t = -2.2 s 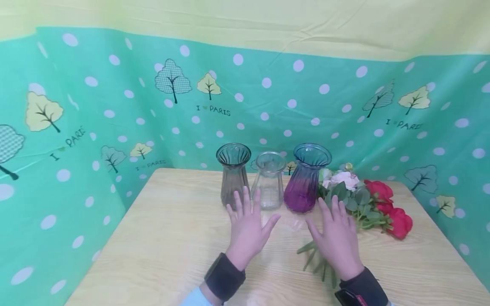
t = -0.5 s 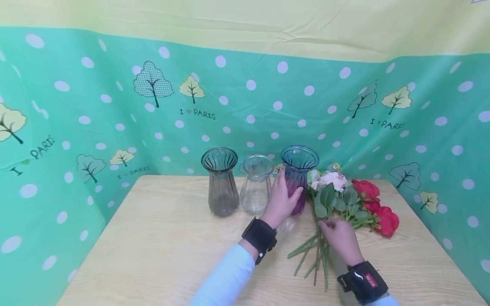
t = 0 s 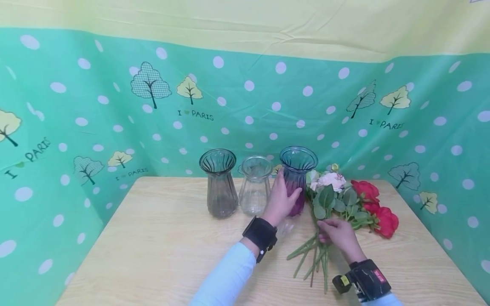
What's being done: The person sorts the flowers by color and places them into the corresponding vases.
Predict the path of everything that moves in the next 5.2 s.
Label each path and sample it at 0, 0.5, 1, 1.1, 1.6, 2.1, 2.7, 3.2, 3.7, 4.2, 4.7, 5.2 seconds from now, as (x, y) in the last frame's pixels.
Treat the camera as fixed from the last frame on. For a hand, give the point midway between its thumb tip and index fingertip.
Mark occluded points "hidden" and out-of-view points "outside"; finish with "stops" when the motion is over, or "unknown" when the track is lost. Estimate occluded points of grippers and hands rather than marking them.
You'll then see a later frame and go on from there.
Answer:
small pale pink rose: (312, 194) (313, 194) (313, 193) (314, 193) (325, 186) (355, 170) (383, 146) (374, 137) (356, 133) (338, 132) (326, 133) (324, 134)
right hand: (318, 226) (318, 223) (319, 219) (319, 219) (325, 208) (347, 177) (372, 146) (359, 139) (338, 143) (328, 144) (318, 141) (318, 138)

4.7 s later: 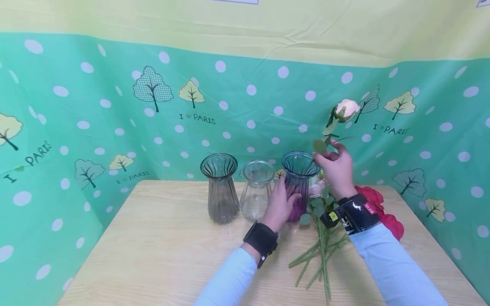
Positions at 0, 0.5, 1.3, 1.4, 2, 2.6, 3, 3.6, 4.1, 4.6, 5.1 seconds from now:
small pale pink rose: (329, 138) (328, 138) (311, 142) (309, 143) (305, 145) (307, 146) (307, 147) (307, 146) (304, 145) (298, 148) (300, 148)
right hand: (322, 145) (321, 143) (308, 149) (307, 150) (300, 158) (300, 168) (297, 168) (314, 148) (305, 146) (299, 152) (304, 152)

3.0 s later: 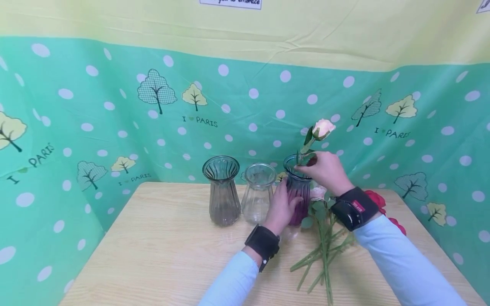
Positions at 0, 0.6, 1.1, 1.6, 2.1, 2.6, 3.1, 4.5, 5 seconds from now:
right hand: (299, 169) (316, 150) (308, 148) (302, 154) (307, 155) (326, 157) (338, 183) (323, 224) (320, 226)

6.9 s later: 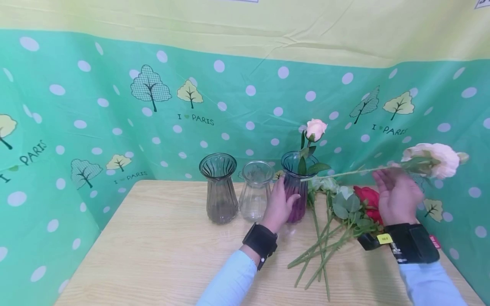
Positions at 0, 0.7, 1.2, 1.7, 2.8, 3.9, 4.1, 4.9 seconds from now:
pink peony stem with two blooms and a bud: (406, 166) (413, 151) (403, 141) (393, 131) (340, 141) (318, 147) (314, 147) (307, 149)
right hand: (389, 166) (386, 150) (373, 143) (366, 137) (322, 154) (310, 154) (308, 153) (305, 153)

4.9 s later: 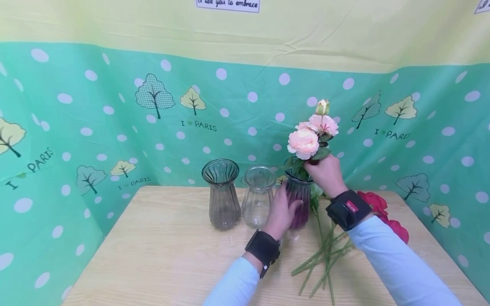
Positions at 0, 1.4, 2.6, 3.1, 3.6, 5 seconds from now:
pink peony stem with two blooms and a bud: (309, 154) (322, 159) stops
red rose: (371, 205) (371, 205) (371, 205) (371, 205) (365, 218) (375, 217)
left hand: (291, 190) (291, 190) (269, 201) (253, 198) stops
right hand: (307, 157) (352, 196) (359, 237) (355, 240) (355, 236) (361, 219)

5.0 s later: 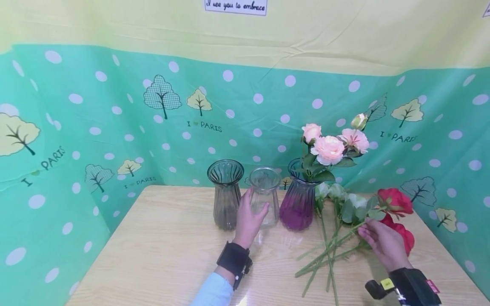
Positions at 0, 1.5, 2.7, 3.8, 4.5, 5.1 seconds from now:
red rose: (377, 213) (407, 186) (354, 157) (302, 157) (278, 151) (265, 150)
right hand: (365, 221) (358, 186) (320, 168) (287, 170) (270, 168) (261, 167)

